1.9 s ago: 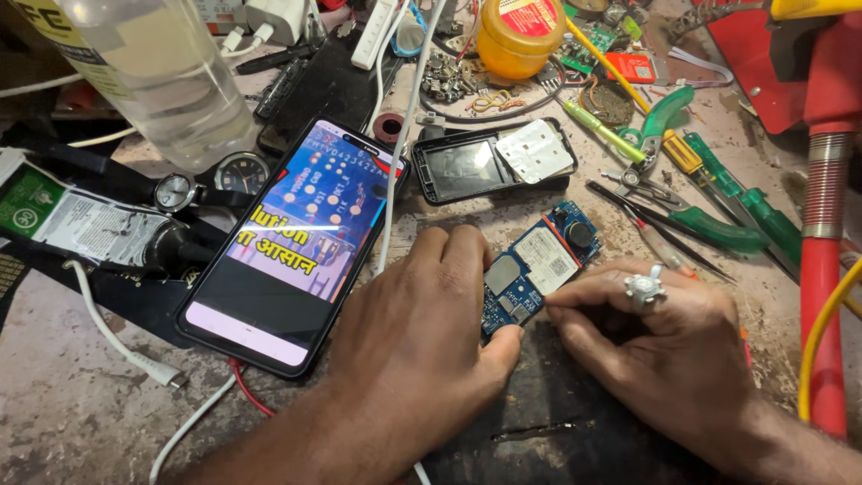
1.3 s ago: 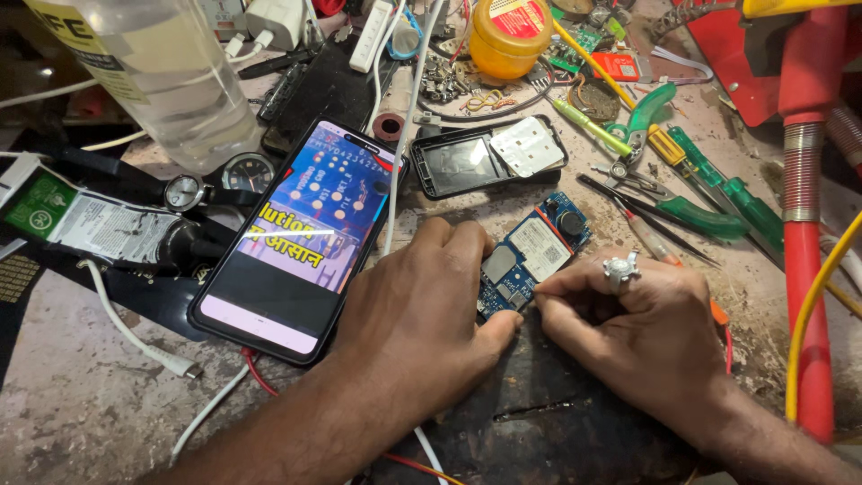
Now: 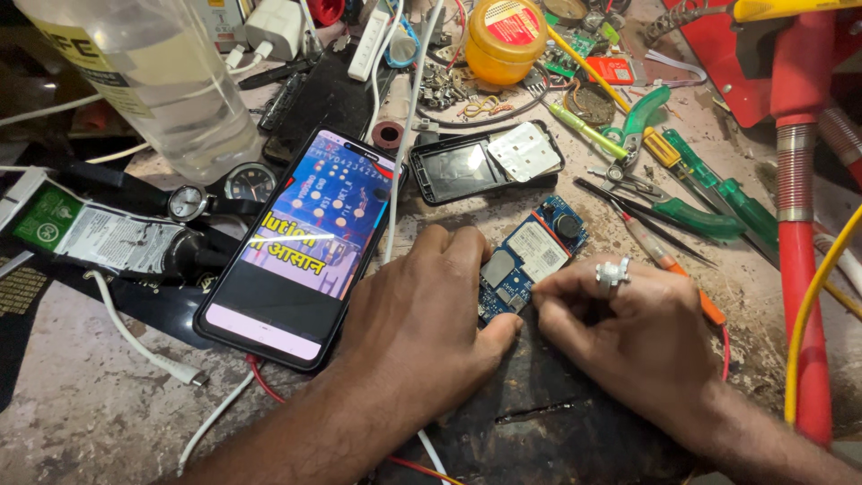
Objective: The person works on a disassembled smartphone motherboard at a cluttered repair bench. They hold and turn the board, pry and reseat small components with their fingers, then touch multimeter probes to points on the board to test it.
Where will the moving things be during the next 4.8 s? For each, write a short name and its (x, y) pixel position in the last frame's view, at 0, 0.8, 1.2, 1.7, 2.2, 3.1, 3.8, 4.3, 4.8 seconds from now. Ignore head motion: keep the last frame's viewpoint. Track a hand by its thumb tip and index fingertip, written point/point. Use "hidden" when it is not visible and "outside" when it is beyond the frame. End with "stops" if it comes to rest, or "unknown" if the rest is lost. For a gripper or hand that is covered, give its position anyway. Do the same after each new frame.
blue phone motherboard: (524, 265) (559, 236) (567, 232) (587, 228) (603, 233) (620, 222) (631, 216) (627, 213) (654, 209)
left hand: (510, 326)/(472, 257) (543, 300)/(505, 224) (553, 294)/(512, 222) (570, 293)/(531, 215) (591, 299)/(548, 219) (608, 292)/(560, 209) (621, 286)/(568, 207) (615, 283)/(566, 199) (642, 283)/(592, 198)
right hand: (545, 303)/(545, 290) (582, 274)/(581, 258) (591, 270)/(590, 251) (606, 279)/(608, 266) (624, 275)/(622, 262) (637, 278)/(637, 265) (653, 265)/(652, 250) (647, 266)/(646, 251) (676, 255)/(676, 236)

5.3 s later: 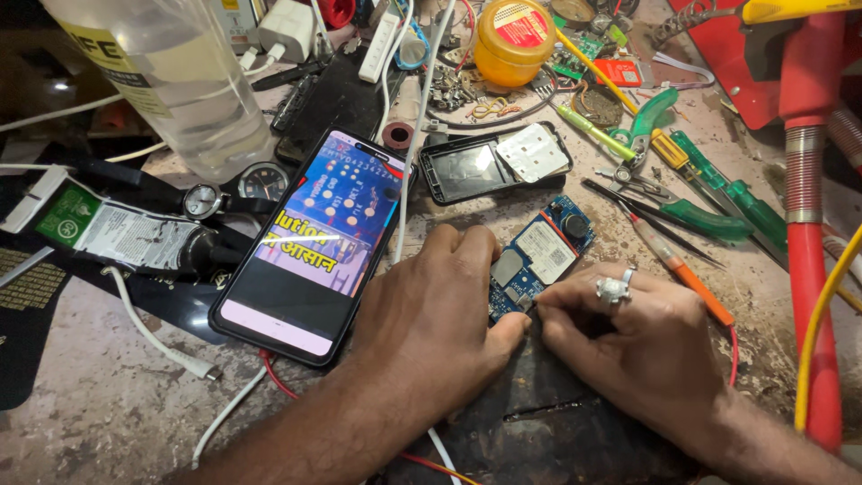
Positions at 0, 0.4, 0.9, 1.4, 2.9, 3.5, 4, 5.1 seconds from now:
blue phone motherboard: (532, 265) (537, 261) (566, 251) (576, 233) (561, 202) (564, 189) (563, 183) (572, 178)
left hand: (520, 324)/(484, 252) (527, 321)/(490, 246) (551, 309)/(514, 242) (563, 291)/(523, 230) (557, 255)/(516, 219) (556, 243)/(517, 200) (554, 238)/(515, 193) (561, 238)/(522, 187)
right hand: (546, 312)/(549, 301) (560, 312)/(559, 300) (612, 337)/(585, 293) (642, 275)/(630, 273) (590, 245)/(583, 228) (589, 226)/(582, 209) (581, 224)/(581, 212) (592, 220)/(590, 208)

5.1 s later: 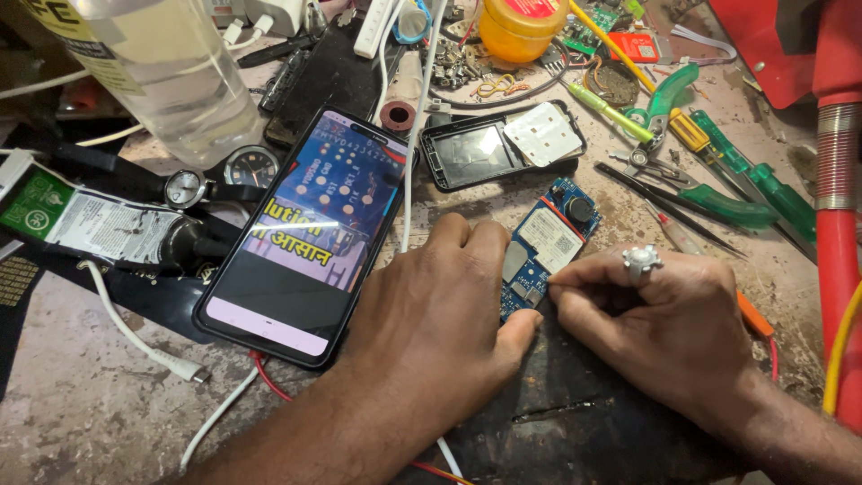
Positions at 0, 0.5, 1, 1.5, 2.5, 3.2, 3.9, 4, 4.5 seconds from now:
blue phone motherboard: (541, 252) (542, 254) (541, 258) (547, 263) (545, 269) (557, 264) (571, 269) stops
left hand: (527, 323)/(485, 258) (526, 328)/(483, 262) (525, 331)/(482, 261) (533, 337)/(489, 265) (530, 345)/(486, 277) (545, 338)/(499, 270) (558, 344)/(509, 274) unknown
right hand: (566, 295)/(565, 280) (566, 299)/(565, 281) (566, 305)/(565, 289) (570, 312)/(570, 295) (568, 315)/(567, 299) (584, 318)/(579, 304) (595, 315)/(591, 301) (595, 311)/(591, 297) (608, 310)/(604, 291)

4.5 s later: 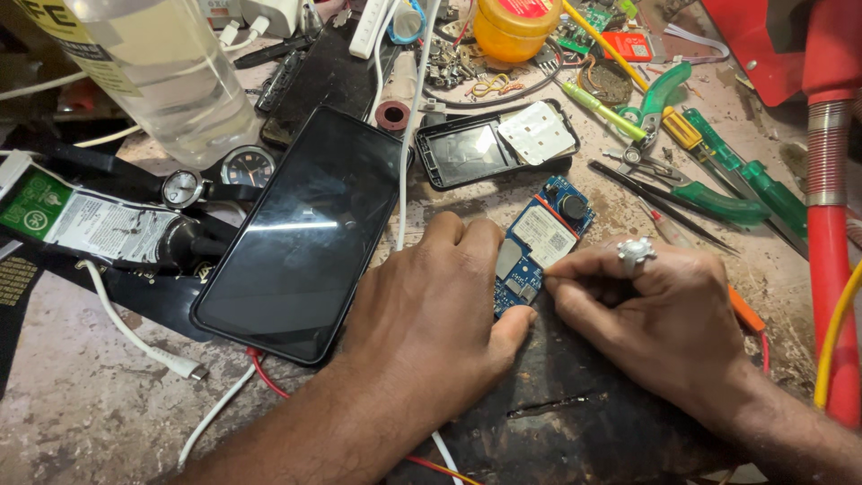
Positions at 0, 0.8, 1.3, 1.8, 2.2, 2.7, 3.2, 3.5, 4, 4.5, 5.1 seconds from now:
blue phone motherboard: (535, 249) (545, 246) (559, 240) (630, 222) (666, 103) outside outside (637, 46) (623, 66) (611, 79) (604, 78)
small metal blade piece: hidden hidden hidden hidden (811, 140) outside (751, 4) (664, 72) (652, 86) (632, 103) (624, 101)
left hand: (523, 319)/(478, 255) (533, 313)/(490, 251) (543, 303)/(501, 243) (589, 260)/(564, 224) (682, 179)/(611, 120) outside outside (654, 73)/(636, 33) (636, 94)/(622, 53) (620, 111)/(608, 68) (616, 103)/(605, 75)
right hand: (567, 289)/(563, 272) (574, 277)/(573, 265) (615, 316)/(603, 295) (701, 248)/(721, 223) (802, 139)/(790, 105) outside (780, 17)/outside (683, 85)/(672, 68) (664, 93)/(665, 78) (642, 111)/(644, 101) (638, 109)/(633, 88)

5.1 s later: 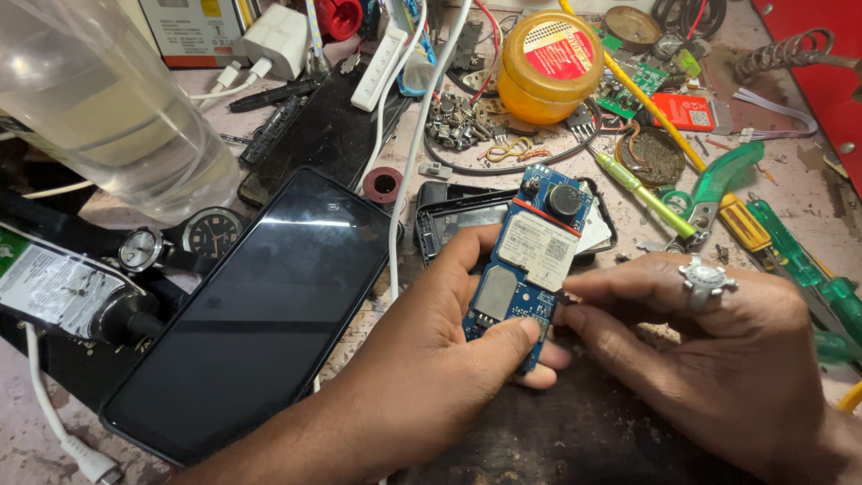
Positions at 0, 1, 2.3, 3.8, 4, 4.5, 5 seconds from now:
blue phone motherboard: (529, 264) (514, 263) (506, 273) (493, 286) stops
small metal blade piece: (564, 299) (531, 316) (527, 317) (513, 333) hidden hidden hidden
left hand: (535, 319)/(539, 250) (521, 319)/(527, 253) (515, 328)/(521, 266) (493, 342)/(502, 282) stops
right hand: (586, 316)/(579, 284) (547, 320)/(548, 308) (544, 326)/(543, 316) (530, 343)/(529, 330) (532, 345)/(532, 328) (536, 334)/(534, 324) (532, 333)/(528, 320)

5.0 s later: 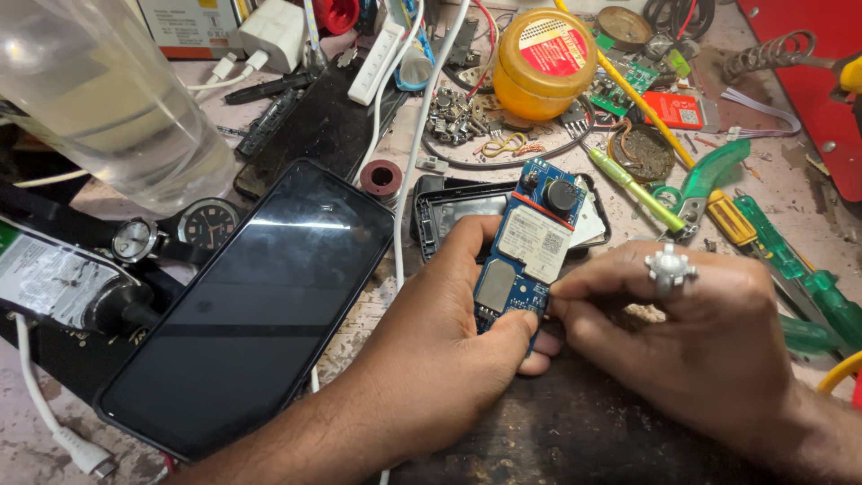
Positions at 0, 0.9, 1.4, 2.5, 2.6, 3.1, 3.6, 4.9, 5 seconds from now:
small metal blade piece: hidden hidden hidden hidden hidden (580, 294) (553, 286) (541, 318) (542, 314)
left hand: (531, 315)/(535, 257) (537, 325)/(538, 264) (537, 323)/(538, 260) (534, 317)/(536, 245) (536, 306)/(537, 242) (534, 308)/(531, 242) (534, 303)/(528, 241) (527, 316)/(530, 249) (523, 322)/(526, 255)
right hand: (567, 307)/(564, 292) (573, 318)/(569, 299) (572, 321)/(571, 307) (618, 310)/(618, 298) (598, 321)/(605, 318) (604, 316)/(602, 301) (579, 314)/(567, 284) (564, 317)/(558, 300) (568, 312)/(561, 297)

